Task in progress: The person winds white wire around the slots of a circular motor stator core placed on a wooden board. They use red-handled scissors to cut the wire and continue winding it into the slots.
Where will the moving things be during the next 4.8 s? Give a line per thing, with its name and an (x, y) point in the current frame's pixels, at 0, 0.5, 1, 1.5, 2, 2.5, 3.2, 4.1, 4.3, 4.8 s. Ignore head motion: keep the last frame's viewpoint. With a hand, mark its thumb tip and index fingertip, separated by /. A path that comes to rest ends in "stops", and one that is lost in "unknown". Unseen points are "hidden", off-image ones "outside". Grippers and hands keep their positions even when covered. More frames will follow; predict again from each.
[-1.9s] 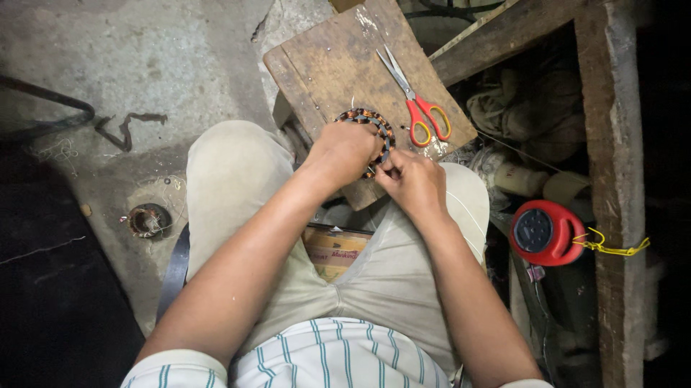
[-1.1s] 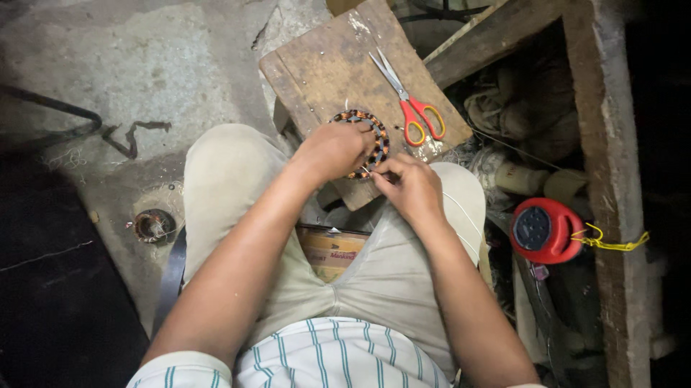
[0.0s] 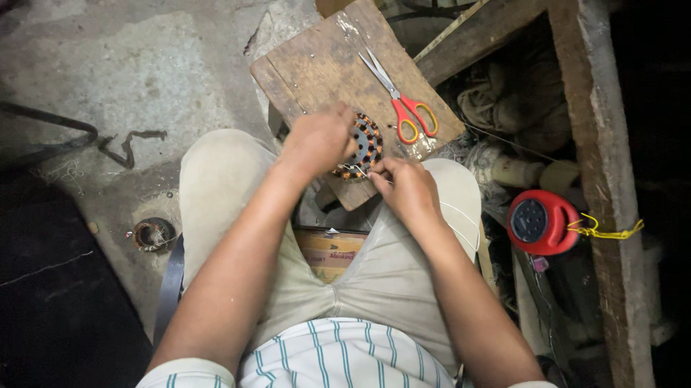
white wire: (361, 171) (362, 173) (363, 171) (363, 169) (353, 153) (337, 145) (357, 165) (379, 196) (399, 215) (434, 216)
left hand: (350, 138)/(344, 121) (344, 120)/(337, 113) (356, 152)/(357, 130) (355, 146)/(359, 136) (326, 88)/(318, 89) outside (286, 41)/(279, 25) (351, 124)/(323, 125) (343, 100)/(337, 123) (381, 141)/(386, 140)
right hand: (371, 176)/(375, 172) (373, 181)/(378, 180) (370, 180)/(380, 182) (370, 177)/(383, 183) (365, 185)/(378, 190) (387, 175)/(371, 169) (407, 192)/(402, 213) (428, 235)/(424, 251) (454, 270)/(441, 273) (493, 268)/(489, 262)

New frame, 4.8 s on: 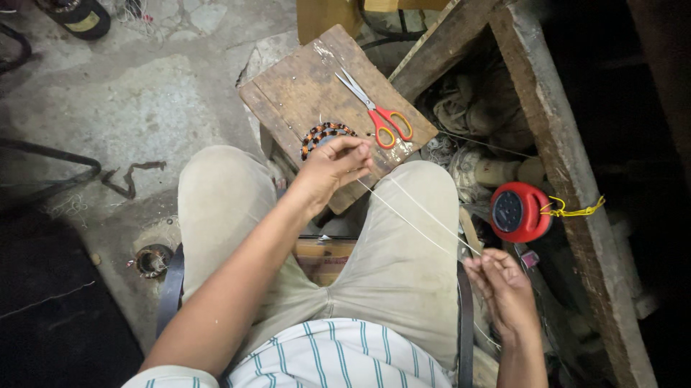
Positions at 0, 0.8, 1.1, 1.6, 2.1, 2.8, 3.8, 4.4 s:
white wire: (421, 211) (374, 191) (383, 200) (387, 203) stops
left hand: (361, 147)/(366, 146) (349, 131)/(348, 133) (348, 135)/(346, 136) (330, 157)/(326, 124) (332, 166)/(332, 124) (333, 171)/(339, 170) (332, 183)/(343, 177) (332, 182)/(344, 176)
right hand: (485, 255)/(481, 250) (365, 145)/(367, 142) (373, 159)/(375, 154) (372, 173)/(378, 168) (373, 171)/(378, 171) (371, 171)/(379, 173) (374, 173)/(378, 169) (372, 183)/(378, 176)

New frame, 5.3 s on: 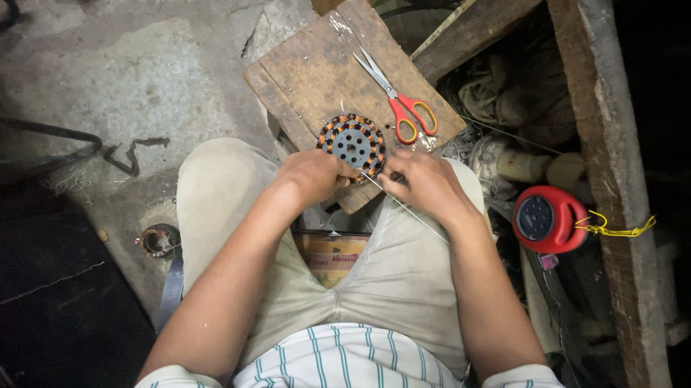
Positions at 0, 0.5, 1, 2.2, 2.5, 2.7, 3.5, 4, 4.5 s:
white wire: (406, 208) (368, 180) (388, 195) (404, 209) (401, 205) (399, 203) (368, 198) (463, 274) (447, 281)
left hand: (343, 182)/(357, 175) (345, 187)/(347, 184) (344, 189)/(355, 181) (342, 195)/(356, 181) (342, 192)/(361, 178) (345, 190)/(358, 178) (343, 171)/(342, 143) (338, 173)/(344, 159) (343, 176)/(350, 170)
right hand: (382, 180)/(391, 175) (369, 181)/(377, 177) (358, 168)/(360, 149) (357, 163)/(357, 157) (351, 129)/(354, 125) (347, 116)/(348, 119) (546, 145)/(528, 147) (528, 320)/(520, 316) (542, 348)/(532, 339)

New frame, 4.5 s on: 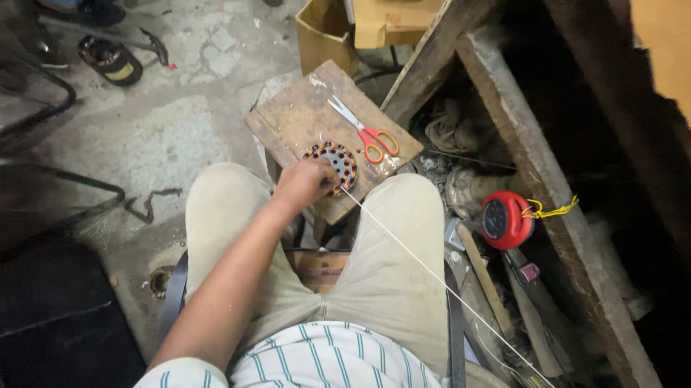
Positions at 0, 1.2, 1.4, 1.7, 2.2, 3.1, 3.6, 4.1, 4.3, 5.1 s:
white wire: (437, 280) (364, 225) (361, 223) (360, 219) (358, 217) (358, 219) (356, 214) (354, 213) (355, 213) (360, 219)
left hand: (330, 188)/(335, 183) (353, 227)/(353, 228) (352, 233)/(362, 220) (322, 167)/(324, 163) (322, 174)/(328, 168) (323, 173)/(329, 169) (324, 170)/(327, 167) (327, 165)/(329, 166) (329, 165)/(329, 163) (329, 155)/(325, 136)
right hand: (532, 330)/(522, 324) (350, 168)/(352, 165) (353, 174)/(354, 170) (351, 177)/(352, 171) (351, 184)/(350, 176) (347, 181)/(350, 176) (341, 178)/(343, 170) (340, 179)/(343, 170) (339, 178)/(343, 170) (336, 163)/(340, 164)

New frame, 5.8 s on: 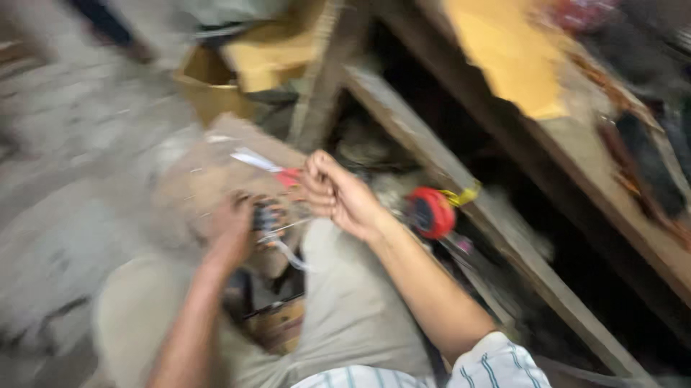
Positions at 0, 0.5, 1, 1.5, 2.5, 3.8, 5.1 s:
circular motor stator with copper coils: (261, 220) (258, 214) (261, 209) (262, 212) (253, 211) (255, 208) (260, 205)
white wire: (286, 246) (383, 297) (380, 276) (390, 286) (309, 247) (313, 243) (316, 240)
left hand: (254, 232)/(256, 197) (261, 226)/(263, 218) (266, 221)/(263, 214) (272, 222)/(265, 218) (267, 228)/(263, 227) (266, 213)/(261, 211) (259, 224)/(267, 216)
right hand: (324, 164)/(326, 180) (499, 334)/(507, 350) (502, 331)/(510, 342) (502, 321)/(506, 332) (281, 220)/(283, 217) (279, 220)/(282, 217) (289, 218)/(294, 216)

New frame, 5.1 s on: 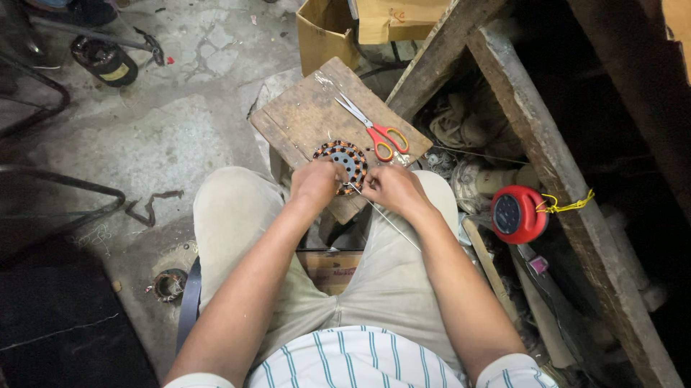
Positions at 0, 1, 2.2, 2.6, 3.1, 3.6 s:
left hand: (333, 184)/(343, 179) (347, 182)/(354, 180) (352, 182)/(358, 180) (348, 180)/(354, 177) stops

